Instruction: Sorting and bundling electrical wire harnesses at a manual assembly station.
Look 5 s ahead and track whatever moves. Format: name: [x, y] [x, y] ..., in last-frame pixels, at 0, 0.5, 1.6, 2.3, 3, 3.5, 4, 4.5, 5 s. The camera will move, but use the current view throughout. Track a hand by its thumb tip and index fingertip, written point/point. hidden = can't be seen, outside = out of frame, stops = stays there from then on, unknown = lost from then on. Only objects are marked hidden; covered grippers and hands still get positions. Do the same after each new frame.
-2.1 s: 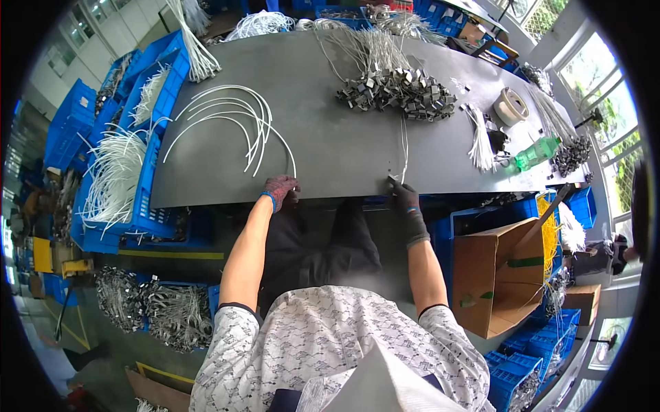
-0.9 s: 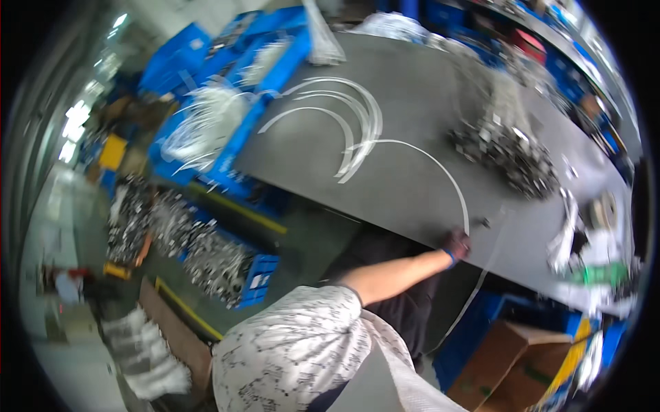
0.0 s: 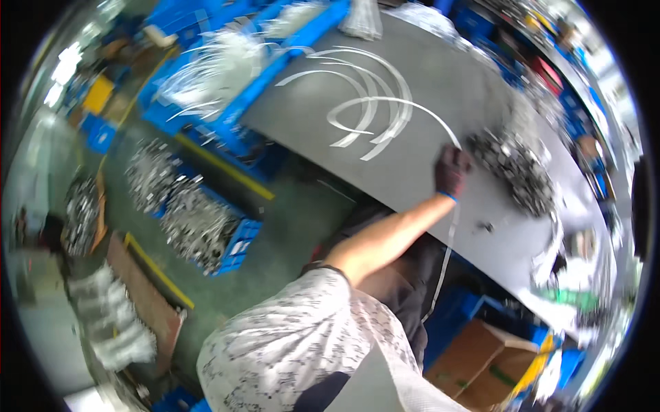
white sleeve tube: [382, 99] [434, 90] [483, 146] [482, 150] [461, 138] stops
white sleeve tube: [385, 82] [385, 82] [385, 82] [385, 82] [381, 80] [402, 114] [447, 118] [456, 117] [472, 157]
thin wire with metal connector: [450, 247] [452, 252] [466, 251] [477, 166] [454, 144] stops
thin wire with metal connector: [514, 217] [514, 217] [514, 217] [514, 217] [512, 218] [471, 284] [465, 244] [456, 241] [471, 182]
left hand: [464, 153]/[464, 158] [472, 178]/[471, 181] [472, 242]/[470, 246] [459, 246]/[456, 245] [368, 155]/[362, 153] [420, 185]/[420, 185] [489, 188]/[489, 190] [467, 221]/[466, 219] [466, 240]/[464, 245]
right hand: [415, 324]/[414, 321] [404, 338]/[402, 338] [438, 296]/[437, 295] [465, 240]/[451, 237] [491, 228]/[490, 234] [401, 343]/[401, 342] [416, 323]/[415, 321] [410, 326]/[409, 320] [456, 266]/[450, 266]

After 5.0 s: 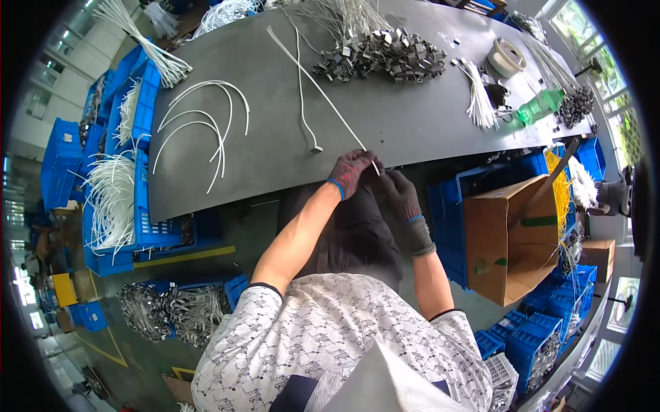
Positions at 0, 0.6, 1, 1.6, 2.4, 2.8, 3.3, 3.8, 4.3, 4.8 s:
white sleeve tube: [318, 88] [302, 95] [274, 95] stops
white sleeve tube: [210, 83] [210, 83] [210, 83] [203, 79] [236, 84] [276, 86] [266, 78] [312, 65] [329, 86] [307, 92]
thin wire with metal connector: [332, 107] [310, 102] [280, 101] stops
thin wire with metal connector: hidden hidden hidden [370, 62] [407, 142] [386, 154] [376, 168] [364, 141] [343, 108] [313, 101]
left hand: [372, 155]/[375, 160] [361, 153]/[355, 159] [288, 131]/[286, 130] [247, 129]/[244, 132] [297, 152]/[303, 148] [372, 129]/[372, 130] [340, 107]/[342, 109] [373, 153]/[375, 157] [378, 163]/[383, 165] [359, 164]/[362, 159]
right hand: [382, 184]/[381, 187] [364, 166]/[369, 157] [369, 99]/[373, 95] [367, 82]/[375, 86] [420, 239]/[422, 234] [406, 251]/[403, 250] [408, 259]/[406, 257] [389, 232]/[392, 230] [382, 192]/[387, 175] [353, 172]/[362, 152]

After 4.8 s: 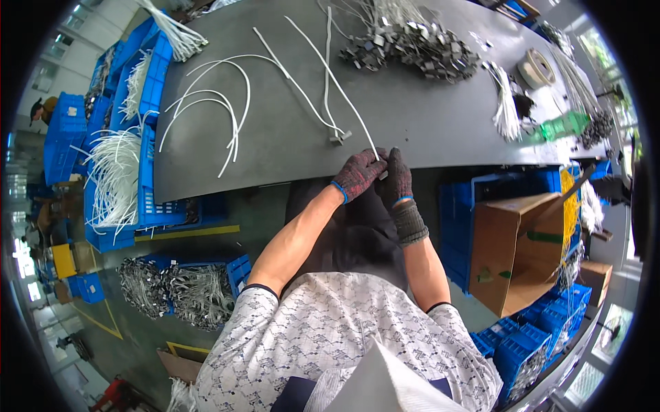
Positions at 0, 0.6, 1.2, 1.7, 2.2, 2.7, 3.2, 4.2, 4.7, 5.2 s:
white sleeve tube: [335, 80] [343, 67] stops
white sleeve tube: [237, 57] [237, 57] [239, 65] [249, 74] [242, 75] [242, 82] [283, 86] [341, 51] [300, 50] [357, 63]
thin wire with metal connector: [340, 90] [347, 76] stops
thin wire with metal connector: hidden hidden hidden [367, 52] [402, 75] [400, 89] [418, 143] [385, 165] [357, 154] [355, 130]
left hand: [384, 163]/[386, 158] [302, 88]/[301, 90] [293, 106]/[288, 112] [311, 129]/[305, 130] [312, 128]/[310, 127] [315, 125]/[314, 122] [387, 124]/[387, 125] [380, 137]/[380, 141] [341, 107]/[348, 111] [358, 129]/[364, 137]
right hand: [375, 170]/[387, 151] [383, 112]/[385, 106] [372, 75]/[389, 74] [360, 76]/[360, 73] [401, 111]/[396, 117] [404, 156]/[405, 157] [415, 248]/[415, 248] [413, 244]/[413, 243] [401, 230]/[399, 234] [389, 192]/[387, 206]

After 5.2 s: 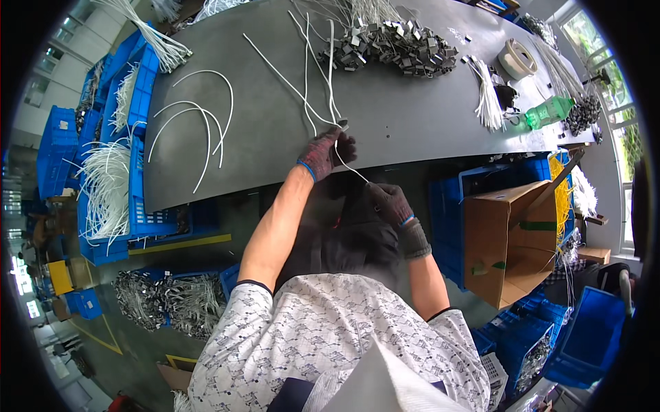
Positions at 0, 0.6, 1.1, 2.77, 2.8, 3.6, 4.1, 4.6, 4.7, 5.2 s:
white sleeve tube: [331, 62] [296, 43] [331, 69] [305, 76] [304, 75] [290, 85] [291, 68] stops
white sleeve tube: [192, 109] [192, 109] [192, 109] [192, 109] [192, 109] [192, 109] [192, 109] [192, 109] [185, 117] [175, 122]
thin wire with metal connector: [335, 129] [329, 119] [342, 108] [315, 87] [315, 87] [298, 93] [299, 77] stops
thin wire with metal connector: hidden hidden hidden hidden hidden hidden hidden [355, 51] [351, 57] [373, 68]
left hand: [338, 128]/[344, 135] [327, 107]/[330, 107] [364, 147]/[368, 150] [356, 135]/[363, 136] [359, 140]/[364, 140] [343, 138]/[349, 143] [309, 112]/[305, 112] [210, 182]/[203, 180] [207, 188]/[203, 185] [230, 172]/[233, 175]
right hand: [372, 188]/[371, 202] [362, 195]/[357, 204] [373, 167]/[364, 181] [376, 162]/[362, 168] [379, 156]/[363, 164] [344, 155]/[345, 140] [373, 91]/[376, 91] [374, 73]/[372, 55] [368, 81]/[371, 73] [384, 131]/[378, 128]

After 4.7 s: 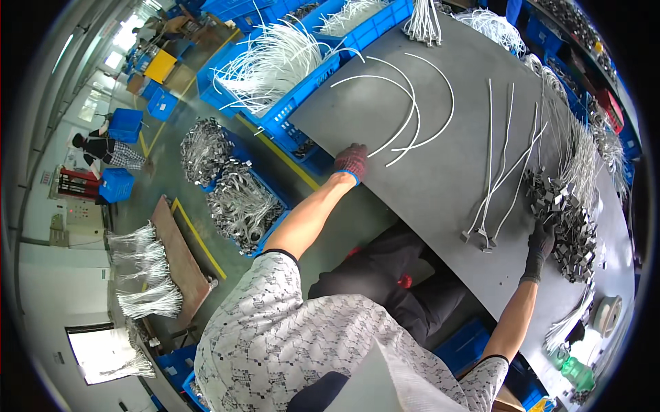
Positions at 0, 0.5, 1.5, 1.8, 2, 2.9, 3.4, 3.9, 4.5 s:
white sleeve tube: [400, 88] [393, 87] [478, 141] [464, 93] [490, 133] [531, 199] [507, 163] stops
white sleeve tube: [412, 93] [412, 93] [412, 93] [412, 93] [412, 93] [412, 93] [412, 93] [413, 86] [419, 121]
thin wire with metal connector: [546, 194] [553, 240] [499, 260] [484, 277] [485, 270] [527, 216] [503, 172] stops
thin wire with metal connector: hidden hidden hidden hidden hidden hidden hidden [568, 201] [534, 253]
left hand: [361, 159]/[360, 153] [395, 179]/[394, 182] [517, 237]/[517, 238] [525, 196]/[523, 198] [500, 260]/[500, 257] [487, 291]/[485, 290] [485, 218]/[484, 210] [396, 159]/[389, 154] [420, 191]/[423, 192]
right hand: [535, 224]/[542, 221] [507, 282]/[507, 275] [431, 341]/[431, 338] [424, 354]/[424, 351] [421, 351]/[422, 347] [470, 302]/[483, 295] [520, 259]/[520, 254] [542, 217]/[551, 217] [486, 301]/[487, 297]

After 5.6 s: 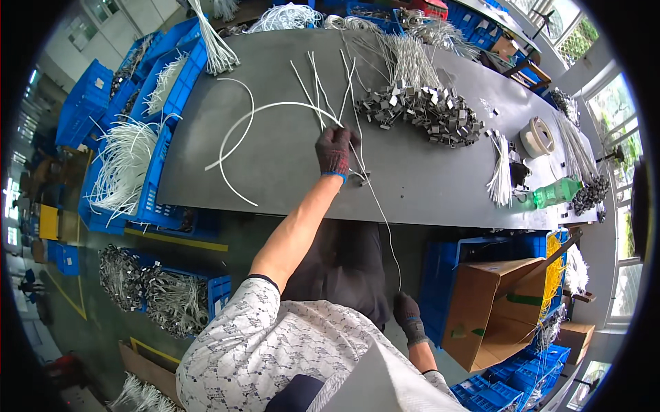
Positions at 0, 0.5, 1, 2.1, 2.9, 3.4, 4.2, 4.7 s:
white sleeve tube: [266, 106] [360, 120] [354, 137] hidden hidden hidden hidden hidden
white sleeve tube: [253, 106] [253, 106] [253, 106] [238, 101] [193, 120] [234, 135] [246, 92] [302, 95]
thin wire with metal connector: [378, 206] [379, 178] [359, 161] hidden hidden hidden hidden hidden
thin wire with metal connector: hidden hidden hidden [382, 115] [401, 130] [415, 200] [374, 211] [374, 193]
left hand: [349, 130]/[350, 134] [388, 199]/[388, 201] [372, 195]/[378, 192] [216, 159]/[215, 158] [258, 175]/[262, 177] [319, 167]/[321, 166] [343, 128]/[346, 132] [368, 197]/[368, 200]
right hand: [397, 300]/[397, 300] [392, 274]/[391, 272] [382, 246]/[378, 245] [397, 140]/[398, 127] [412, 186]/[412, 189] [398, 298]/[399, 289] [399, 304]/[399, 305] [396, 294]/[396, 292]

